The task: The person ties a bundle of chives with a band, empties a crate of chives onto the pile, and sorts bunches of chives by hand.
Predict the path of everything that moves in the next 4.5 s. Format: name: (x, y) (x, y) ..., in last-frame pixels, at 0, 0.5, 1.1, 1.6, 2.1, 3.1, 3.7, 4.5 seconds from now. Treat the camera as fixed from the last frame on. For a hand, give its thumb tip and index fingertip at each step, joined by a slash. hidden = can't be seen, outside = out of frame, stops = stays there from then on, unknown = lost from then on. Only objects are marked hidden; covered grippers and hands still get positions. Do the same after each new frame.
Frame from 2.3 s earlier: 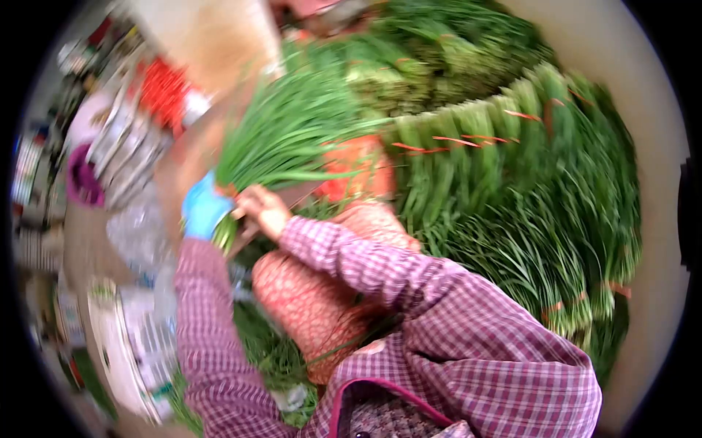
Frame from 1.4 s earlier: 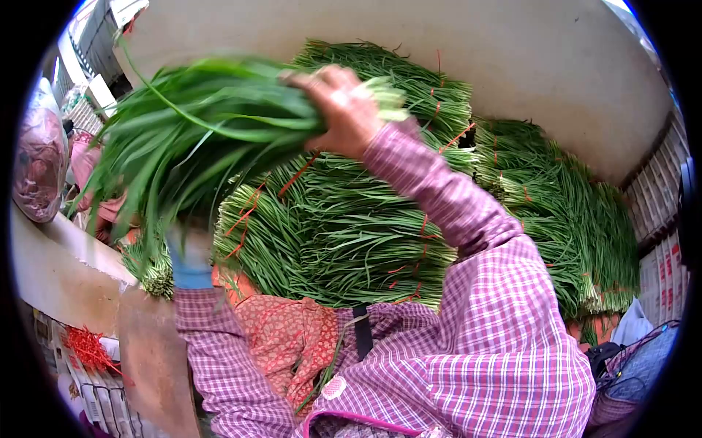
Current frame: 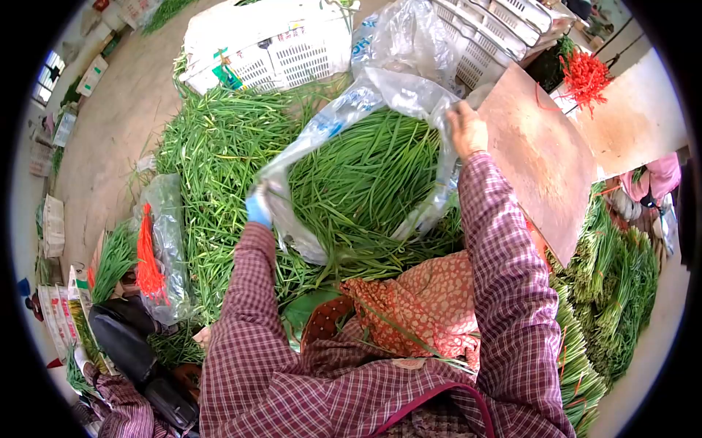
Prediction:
clear plastic bag of chives: (360, 170) (376, 174) (359, 174) (361, 161) (370, 150) (440, 112) (410, 104) (410, 104)
handful of loose chive leaves: hidden hidden hidden hidden hidden (451, 121) (404, 198) (394, 203)
left hand: (264, 179)/(270, 181) (268, 214)/(278, 208) (289, 282)/(296, 275) (292, 249)/(286, 244) (294, 248)/(302, 250) (396, 129)/(384, 137) (372, 195)/(347, 183) (382, 226)/(377, 218)
right hand: (445, 114)/(449, 110) (485, 103)/(481, 100) (386, 107)/(377, 102) (436, 47)/(430, 50) (467, 35)/(455, 34) (516, 83)/(509, 74) (458, 216)/(470, 202) (418, 221)/(419, 216)

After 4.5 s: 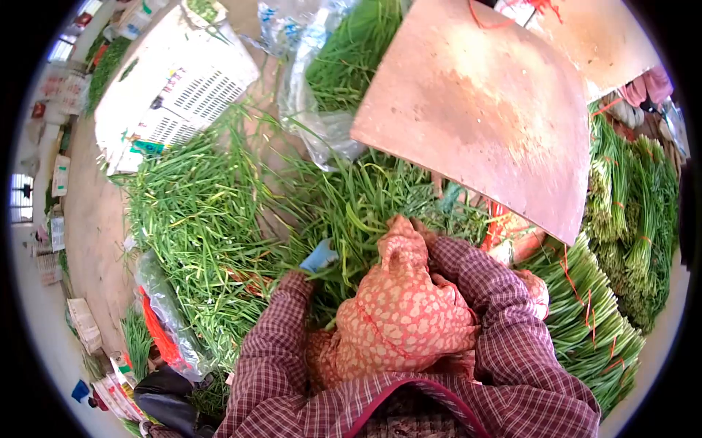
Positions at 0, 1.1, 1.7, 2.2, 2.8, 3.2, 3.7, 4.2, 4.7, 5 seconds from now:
clear plastic bag of chives: (335, 82) (335, 82) (345, 71) (352, 68) (339, 84) (342, 70) stops
handful of loose chive leaves: (356, 214) (341, 39) hidden hidden hidden hidden hidden hidden hidden hidden
left hand: (344, 251)/(341, 238) (197, 192)/(167, 172) (273, 66)/(271, 56) (392, 103)/(389, 89) (270, 294)/(250, 275) (256, 334)/(230, 323) (256, 262)/(236, 240) (256, 206)/(246, 168) (209, 217)/(199, 189) (176, 216)/(165, 198)
right hand: (392, 226)/(398, 212) outside (373, 26)/(364, 29) (342, 62)/(335, 64) (291, 107)/(282, 99) (257, 193)/(248, 180) (264, 204)/(271, 175) (266, 151)/(280, 133) (203, 176)/(220, 161) (172, 203)/(172, 185)

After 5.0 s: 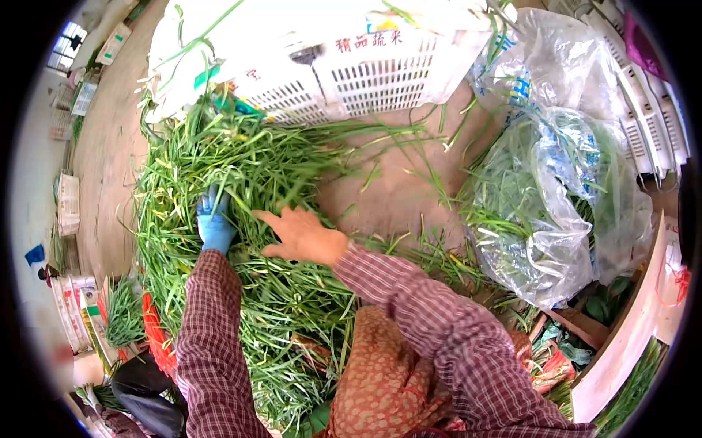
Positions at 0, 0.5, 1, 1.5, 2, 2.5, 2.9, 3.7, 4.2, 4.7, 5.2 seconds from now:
white plastic crate of chives: (324, 57) (319, 41) (314, 48) (315, 56) (313, 46) (317, 38) (307, 56) (344, 69) (364, 59) (304, 95) (277, 99)
white woven sack cover with a hole: (296, 16) (296, 16) (296, 16) (296, 16) (278, 1) outside (275, 1) (304, 23) (335, 16) (307, 43) (227, 64)
heap of loose chive trimmings: (247, 219) (253, 220) (236, 225) (251, 231) (261, 250) (261, 250) (261, 250) (261, 250) (261, 250) (261, 250) (250, 251)
left hand: (233, 219)/(225, 186) (250, 225)/(235, 181) (347, 204)/(347, 155) (278, 193)/(272, 166) (147, 94)/(154, 99) (148, 110)/(159, 113) (177, 160)/(194, 168) (152, 135)/(165, 130) (198, 199)/(216, 203) (264, 371)/(227, 364) (251, 370)/(262, 361)
right hand: (260, 246)/(260, 202) (385, 33)/(377, 4) (373, 31)/(374, 1) (383, 29)/(383, 0) (364, 31)/(381, 1) (387, 24)/outside (444, 5)/outside (430, 141)/(442, 101) (518, 91)/(523, 49) (434, 166)/(405, 95) (255, 232)/(229, 183)

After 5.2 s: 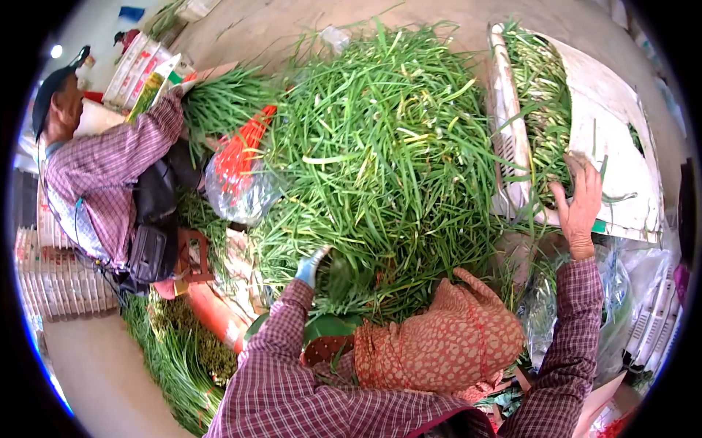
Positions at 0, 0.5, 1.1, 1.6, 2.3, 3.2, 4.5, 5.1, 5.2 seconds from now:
white plastic crate of chives: (570, 137) (567, 126) (553, 121) (587, 152) (617, 204) (599, 207) (580, 191) (581, 198) (585, 203)
white woven sack cover with a hole: (609, 137) (606, 128) (599, 118) (613, 147) (630, 176) (613, 168) (592, 185) (600, 187) (601, 188)
heap of loose chive trimmings: (378, 164) (384, 154) (400, 135) (409, 136) (362, 134) stops
left hand: (327, 249)/(328, 250) (375, 162)/(386, 164) (404, 71)/(412, 73) (408, 96)/(399, 95) (462, 278)/(469, 257) (550, 216)/(553, 205) (486, 265)/(498, 249) (494, 262)/(502, 244) (492, 263)/(499, 246)
right hand: (555, 181)/(570, 157) (554, 183)/(570, 158) (554, 183)/(569, 162) (564, 184)/(575, 167) (606, 241)/(612, 234) (618, 218)/(611, 214) (579, 272)/(571, 265) (569, 252)/(566, 246) (570, 254)/(565, 250)

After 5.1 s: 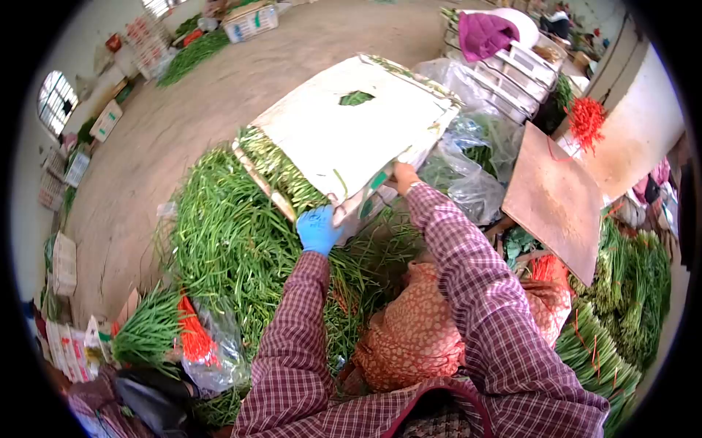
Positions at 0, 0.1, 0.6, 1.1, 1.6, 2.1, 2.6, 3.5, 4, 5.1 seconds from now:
white plastic crate of chives: (346, 142) (352, 140) (368, 136) (379, 164) (370, 176) (385, 191) (373, 182) (327, 204) (308, 213) (371, 235)
white woven sack cover with a hole: (351, 123) (350, 123) (351, 132) (358, 139) (353, 165) (359, 163) (354, 158) (344, 182) (339, 186) (346, 186)
left hand: (341, 221)/(331, 211) (342, 223)/(333, 214) (335, 234)/(329, 223) (336, 243)/(329, 234) (337, 280)/(328, 269) (338, 276)/(327, 270) (335, 278)/(326, 266) (341, 313)/(337, 302) (322, 315)/(320, 301) (334, 329)/(321, 314)
right hand: (389, 164)/(385, 165) (387, 164)/(385, 166) (393, 173)/(398, 180) (394, 179)/(389, 189) (397, 207)/(399, 209) (395, 202)/(395, 209) (392, 204)/(392, 207) (402, 230)/(399, 230) (395, 240)/(391, 238) (344, 290)/(344, 277)

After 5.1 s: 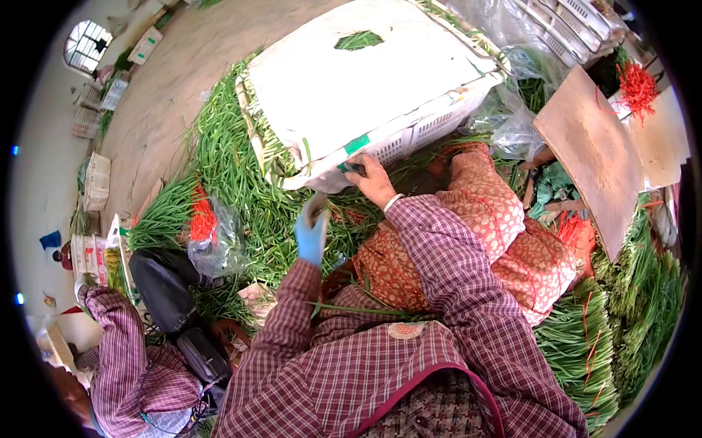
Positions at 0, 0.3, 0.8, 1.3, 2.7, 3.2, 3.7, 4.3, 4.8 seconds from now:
white woven sack cover with a hole: (367, 74) (367, 74) (367, 74) (367, 74) (348, 60) (373, 45) outside outside outside
left hand: (327, 212)/(319, 194) (344, 182)/(337, 168) (336, 182)/(336, 172) (280, 163)/(286, 157) (296, 120)/(309, 127) outside (165, 5)/outside unknown
right hand: (347, 174)/(351, 161) (370, 157)/(377, 155) (364, 159)/(367, 157) (501, 65)/(504, 60) (397, 96)/(394, 92) (380, 64)/(392, 11) outside outside (502, 97)/(498, 69)

